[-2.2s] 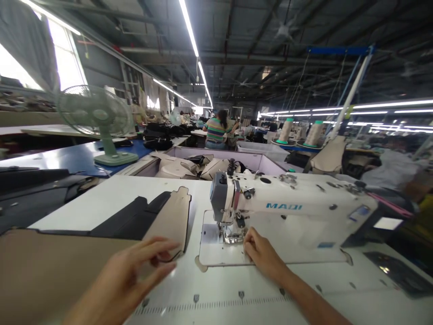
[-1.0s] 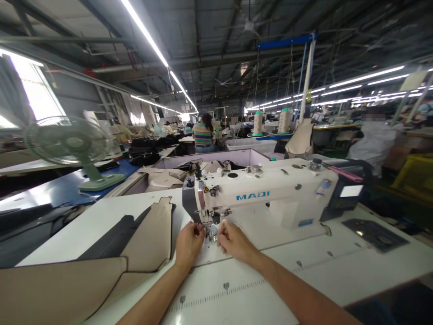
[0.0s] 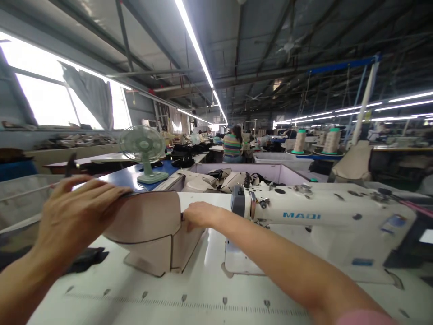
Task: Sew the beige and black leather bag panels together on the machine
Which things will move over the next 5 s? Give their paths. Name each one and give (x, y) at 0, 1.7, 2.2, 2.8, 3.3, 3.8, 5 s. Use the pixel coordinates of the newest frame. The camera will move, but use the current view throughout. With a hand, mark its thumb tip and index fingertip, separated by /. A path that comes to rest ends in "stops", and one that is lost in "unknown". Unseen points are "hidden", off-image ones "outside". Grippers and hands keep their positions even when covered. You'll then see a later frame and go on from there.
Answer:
beige and black leather bag panel: (154, 233) (175, 255) (175, 252) (176, 250) (176, 250) (179, 251) (177, 246)
left hand: (146, 197)/(143, 193) (224, 247)/(238, 251) (227, 253)/(238, 258) (233, 253)/(236, 258) (234, 253)/(237, 258) (235, 251)/(237, 259) (231, 252)/(240, 255)
right hand: (192, 234)/(194, 234) (242, 275)/(233, 276) (239, 283)/(232, 278) (245, 274)/(242, 286) (257, 252)/(250, 252) (251, 284)/(250, 293) (240, 279)/(233, 274)

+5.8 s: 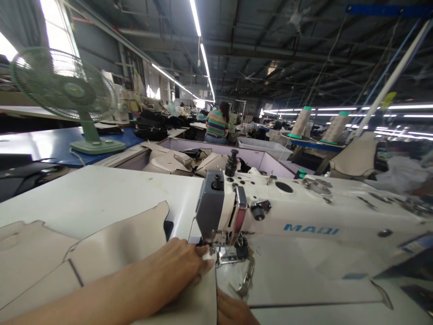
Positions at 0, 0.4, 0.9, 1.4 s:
beige and black leather bag panel: (101, 260) (101, 259) (100, 257) (60, 308)
left hand: (196, 271)/(208, 270) (196, 270)/(208, 269) (200, 265)/(203, 269) (197, 291)/(205, 279)
right hand: (204, 319)/(192, 307) outside/(186, 310) (191, 323)/(187, 301) outside

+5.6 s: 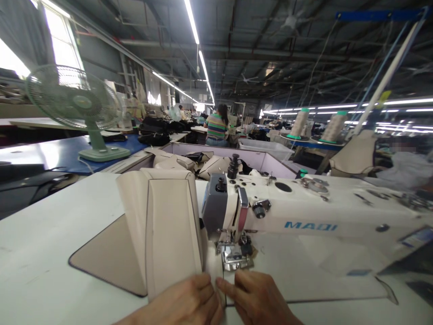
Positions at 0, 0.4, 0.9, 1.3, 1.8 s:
beige and black leather bag panel: (159, 237) (165, 223) (163, 219) (155, 213) (165, 228)
left hand: (217, 306)/(217, 312) (213, 290)/(215, 289) (207, 279)/(214, 269) (184, 274)/(207, 261) (203, 287)/(207, 281)
right hand: (232, 287)/(219, 285) (230, 283)/(221, 283) (220, 271)/(221, 275) (223, 272)/(221, 280) (222, 293)/(217, 269)

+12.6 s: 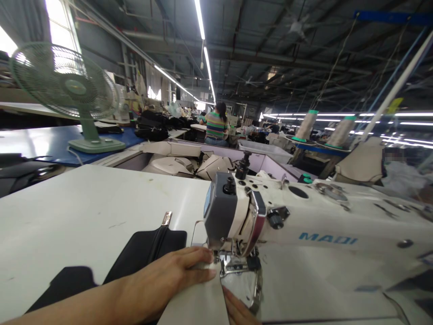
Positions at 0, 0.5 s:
beige and black leather bag panel: (161, 289) (157, 299)
left hand: (203, 303)/(224, 277) (199, 293)/(223, 275)

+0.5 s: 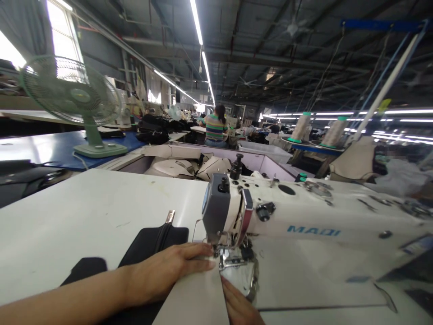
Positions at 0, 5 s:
beige and black leather bag panel: (162, 284) (117, 275)

